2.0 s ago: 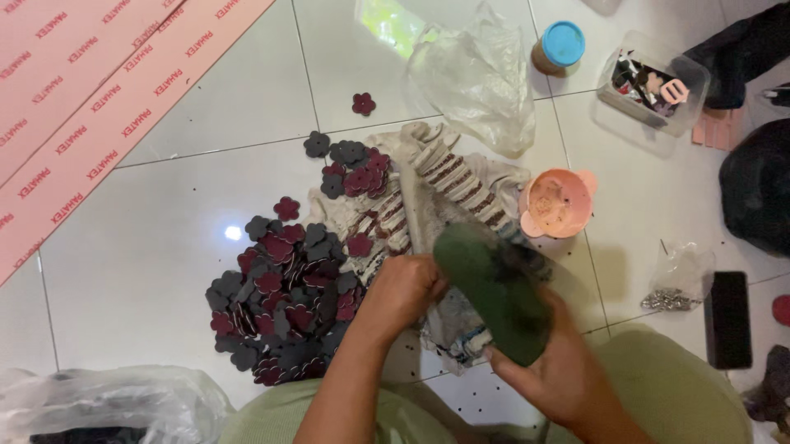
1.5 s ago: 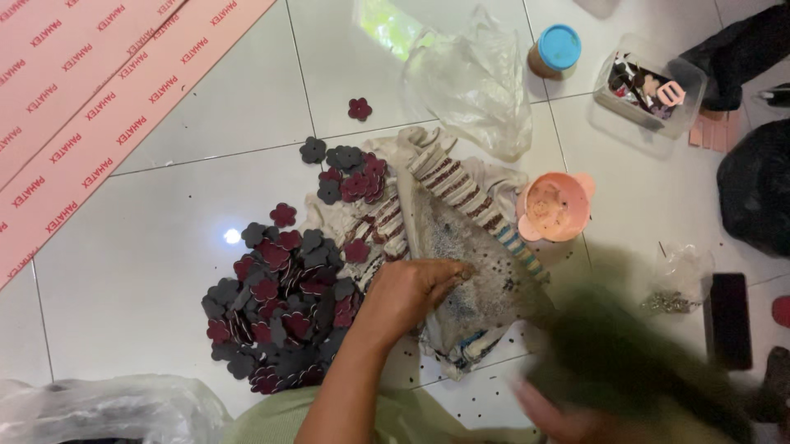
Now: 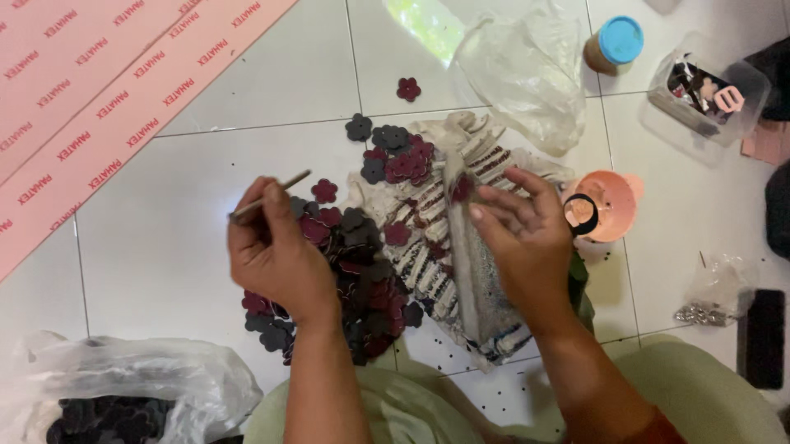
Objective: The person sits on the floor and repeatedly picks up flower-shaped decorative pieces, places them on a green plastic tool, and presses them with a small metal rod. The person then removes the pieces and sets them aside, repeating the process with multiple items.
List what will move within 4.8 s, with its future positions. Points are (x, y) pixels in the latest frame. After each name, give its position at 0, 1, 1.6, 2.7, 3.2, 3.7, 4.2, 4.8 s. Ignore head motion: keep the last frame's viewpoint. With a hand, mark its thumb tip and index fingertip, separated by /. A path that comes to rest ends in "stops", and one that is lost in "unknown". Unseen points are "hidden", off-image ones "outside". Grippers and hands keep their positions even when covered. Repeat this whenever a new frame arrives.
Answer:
green plastic shoe last: (576, 277) (576, 277) (567, 267) (560, 264) outside (562, 296) (558, 285) (565, 283)
small metal punch rod: (269, 197) (381, 189) (469, 235) (507, 245) hidden hidden hidden hidden
maroon flower piece: hidden (470, 229) (489, 255) hidden hidden hidden hidden hidden
left hand: (272, 191)/(267, 184) (374, 184)/(380, 171) (474, 240)/(478, 229) (503, 254)/(512, 237) (498, 262)/(519, 241) (489, 270)/(496, 261) (486, 271)/(495, 262) (499, 265)/(505, 254)
right hand: (478, 220)/(497, 188) (477, 241)/(480, 228) (550, 300)/(629, 267) (525, 318)/(597, 267) (645, 377)/(717, 295) (555, 378)/(604, 303) (533, 365)/(576, 285) (548, 348)/(595, 287)

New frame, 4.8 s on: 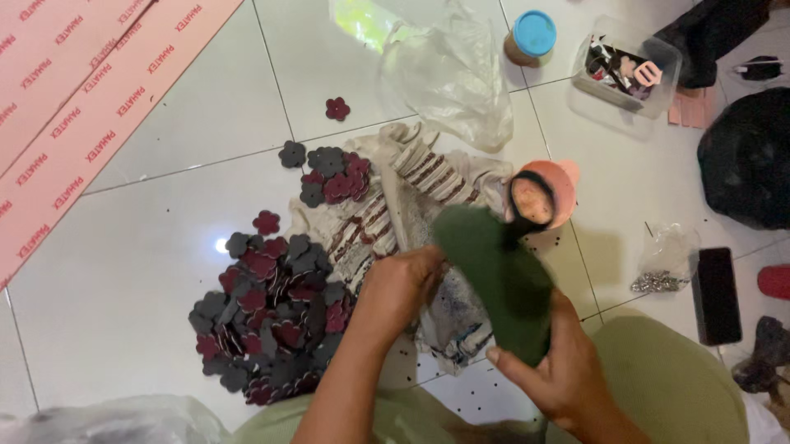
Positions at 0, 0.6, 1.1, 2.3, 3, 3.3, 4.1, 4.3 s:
green plastic shoe last: (500, 281) (479, 258) (498, 275) stops
small metal punch rod: hidden (424, 253) (399, 247) (221, 221) (202, 229) (215, 224) hidden hidden
maroon flower piece: hidden (446, 259) (437, 256) (344, 180) hidden hidden hidden hidden
maroon flower piece: hidden hidden hidden hidden hidden (336, 274) (438, 268) (438, 268)
left hand: (442, 271)/(447, 259) (433, 262)/(441, 253) (414, 250)/(409, 244) (224, 215)/(227, 201) (203, 223)/(204, 206) (216, 216)/(216, 200) (364, 230)/(361, 222) (369, 225)/(370, 229)
right hand: (496, 347)/(535, 279) (465, 292)/(486, 257) (450, 248)/(464, 221) (371, 195)/(380, 161) (306, 288)/(307, 272) (323, 283)/(322, 259) (456, 290)/(461, 270) (549, 253)/(561, 234)

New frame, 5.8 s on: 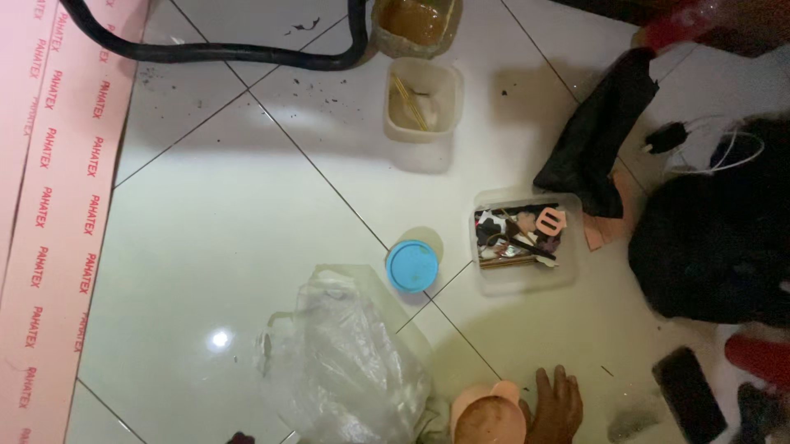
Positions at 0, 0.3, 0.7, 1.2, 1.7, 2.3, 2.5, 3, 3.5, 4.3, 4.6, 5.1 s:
right hand: (510, 386)/(537, 345) (509, 377)/(535, 334) (498, 352)/(528, 314) (508, 399)/(544, 371) (525, 420)/(549, 387) (524, 417)/(545, 387) (524, 414)/(543, 384) (533, 421)/(549, 386) (530, 409)/(546, 377) (565, 439)/(560, 409) outside outside

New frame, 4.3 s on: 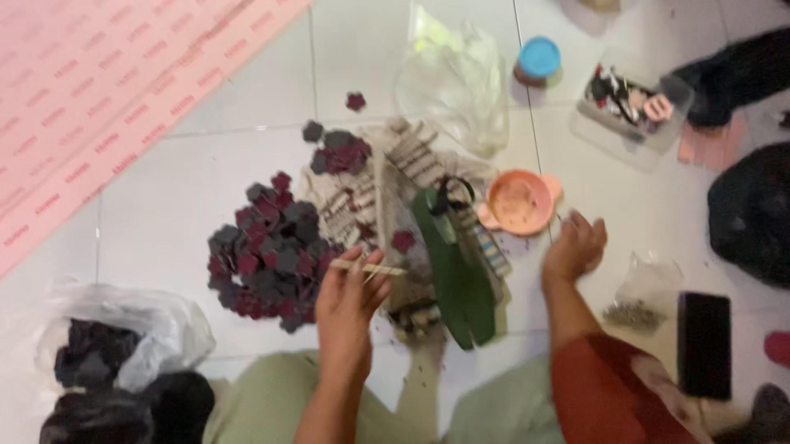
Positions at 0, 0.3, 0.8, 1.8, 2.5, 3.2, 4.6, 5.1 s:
green plastic shoe last: (454, 268) (454, 268) (458, 225) (456, 225) (610, 308) (599, 307) (455, 264) (465, 248)
small metal punch rod: (368, 268) (348, 249) (369, 237) (388, 235) hidden hidden (325, 233) (321, 250)
left hand: (355, 266)/(363, 252) (344, 251)/(345, 240) (368, 233)/(368, 225) (392, 239)/(392, 223) (394, 250)/(403, 225) (394, 249)/(404, 226) (326, 227)/(329, 217) (323, 263)/(315, 251)
right hand: (583, 203)/(591, 194) (465, 268)/(496, 233) (446, 272)/(486, 219) (445, 273)/(485, 214) (514, 261)/(542, 210) (492, 285)/(555, 215) (455, 316)/(483, 257) (453, 303)/(478, 249)

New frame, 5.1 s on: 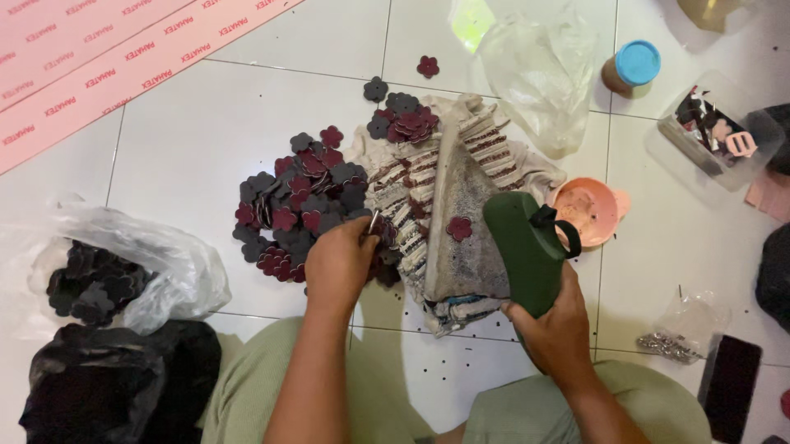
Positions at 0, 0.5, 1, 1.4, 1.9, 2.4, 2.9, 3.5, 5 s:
green plastic shoe last: (526, 250) (529, 237) (517, 236) (515, 235) (508, 237) (514, 252) (514, 252) (514, 252) (499, 235)
small metal punch rod: (373, 222) (392, 226) (445, 233) (448, 239) (441, 238) (455, 246) (447, 250) (426, 235) (462, 259)
maroon flower piece: (381, 229) (391, 251) (458, 256) (460, 252) (451, 258) (472, 269) (468, 269) (460, 263) (466, 269)
left hand: (373, 236)/(365, 221) (396, 243)/(389, 244) (449, 250)/(440, 249) (453, 255)/(441, 243) (446, 256)/(441, 255) (457, 263)/(461, 258) (443, 267)/(444, 254) (434, 243)/(433, 233) (464, 265)/(467, 253)
right hand: (508, 306)/(547, 255) (508, 287)/(560, 230) (506, 290)/(561, 227) (506, 288)/(557, 238) (497, 282)/(516, 263) (484, 293)/(486, 281) (488, 285)/(488, 273) (480, 297)/(475, 274) (495, 281)/(541, 242)

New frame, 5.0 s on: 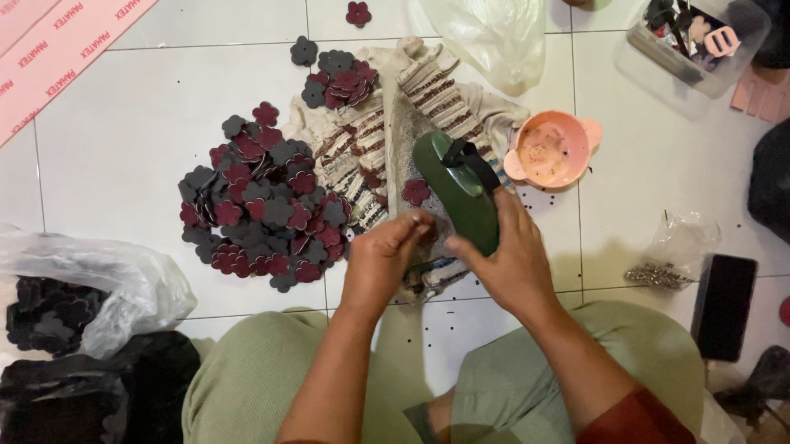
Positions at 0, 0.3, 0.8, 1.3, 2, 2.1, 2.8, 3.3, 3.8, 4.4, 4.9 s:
green plastic shoe last: (459, 191) (460, 191) (700, 354) (634, 261) (707, 331) (467, 251) (484, 207) (477, 218) (483, 232) stops
small metal punch rod: (420, 224) hidden hidden hidden hidden hidden hidden (411, 218) (370, 202) (267, 227) (242, 209)
left hand: (423, 230)/(424, 217) (423, 240)/(428, 221) (418, 243)/(428, 217) (423, 240)/(430, 215) (423, 239)/(433, 215) (422, 240)/(434, 220) (427, 231)/(426, 218) (421, 228)/(420, 217) (368, 200)/(372, 190) (267, 223)/(269, 208) (246, 208)/(247, 192)
right hand: (460, 241)/(504, 191) (470, 257)/(509, 189) (630, 308)/(629, 229) (506, 358)/(570, 230) (492, 348)/(542, 262) (481, 332)/(515, 251) (462, 283)/(515, 215) (459, 278)/(478, 240) (450, 282)/(433, 239) (427, 248)/(424, 231) (341, 218)/(339, 191)

